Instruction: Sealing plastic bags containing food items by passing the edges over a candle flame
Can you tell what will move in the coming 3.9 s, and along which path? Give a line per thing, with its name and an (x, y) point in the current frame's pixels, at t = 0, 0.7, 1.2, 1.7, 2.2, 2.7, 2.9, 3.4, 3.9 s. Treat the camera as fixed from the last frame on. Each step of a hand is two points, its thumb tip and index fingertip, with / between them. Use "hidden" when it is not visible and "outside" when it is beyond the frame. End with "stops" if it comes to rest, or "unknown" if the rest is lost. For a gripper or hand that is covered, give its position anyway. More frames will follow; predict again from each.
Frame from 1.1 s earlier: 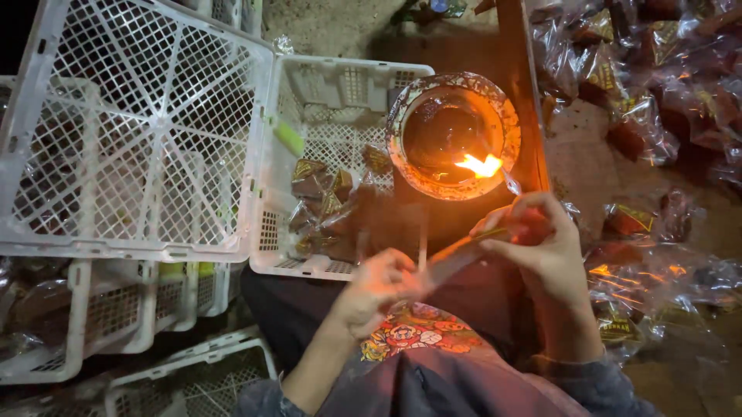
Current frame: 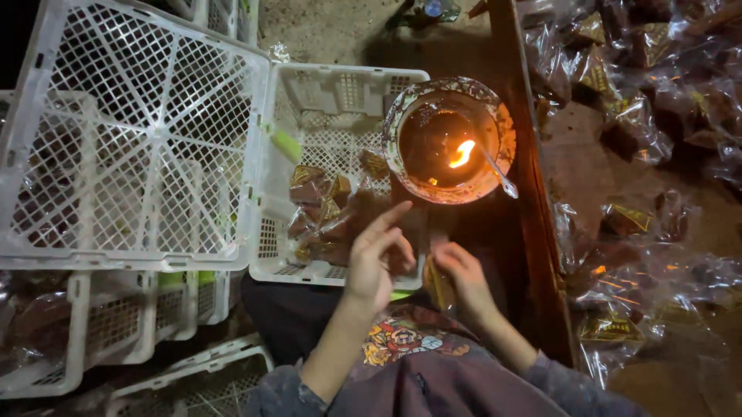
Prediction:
clear bag of brown food with gold label: (438, 278) (441, 238) (424, 240) (324, 250) (309, 253) stops
clear bag of brown food with gold label: (634, 127) (634, 127) (634, 127) (622, 120) (419, 229) (414, 270) (420, 282) (410, 252) (403, 259)
left hand: (403, 235)/(413, 210) (422, 237)/(435, 238) (406, 244)/(404, 221) (317, 253)/(304, 234) (413, 251)/(411, 228) (369, 253)/(372, 233) (307, 249)/(318, 225) (422, 269)/(409, 257) (412, 271)/(379, 244)
right hand: (435, 259)/(430, 258) (442, 210)/(448, 220) (422, 236)/(441, 213) (592, 137)/(632, 107) (468, 266)/(460, 240) (454, 294)/(464, 299) (445, 289)/(438, 279) (448, 271)/(442, 244) (417, 295)/(423, 256)

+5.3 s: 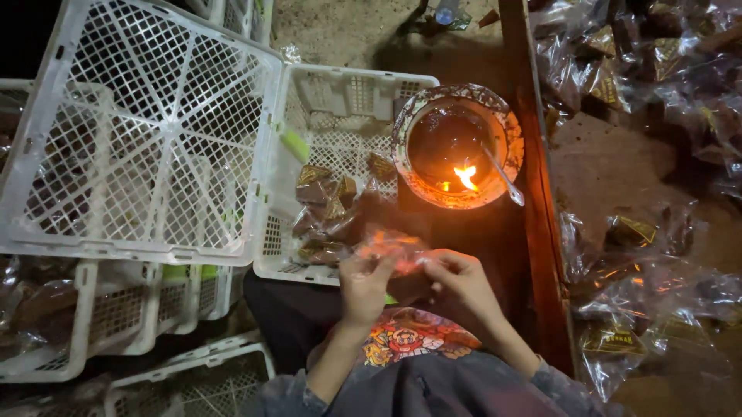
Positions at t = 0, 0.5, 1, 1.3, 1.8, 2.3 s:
clear bag of brown food with gold label: (394, 253) (422, 248) (413, 240) (390, 262) (412, 259) (434, 247)
left hand: (402, 246)/(399, 257) (366, 246)/(370, 227) (383, 237)/(388, 227) (338, 232)/(361, 233) (393, 245)/(379, 241) (400, 252)/(404, 251)
right hand: (412, 271)/(405, 261) (440, 275)/(444, 243) (447, 244)/(437, 249) (413, 285)/(412, 272) (440, 258)/(442, 274) (462, 248)/(461, 248)

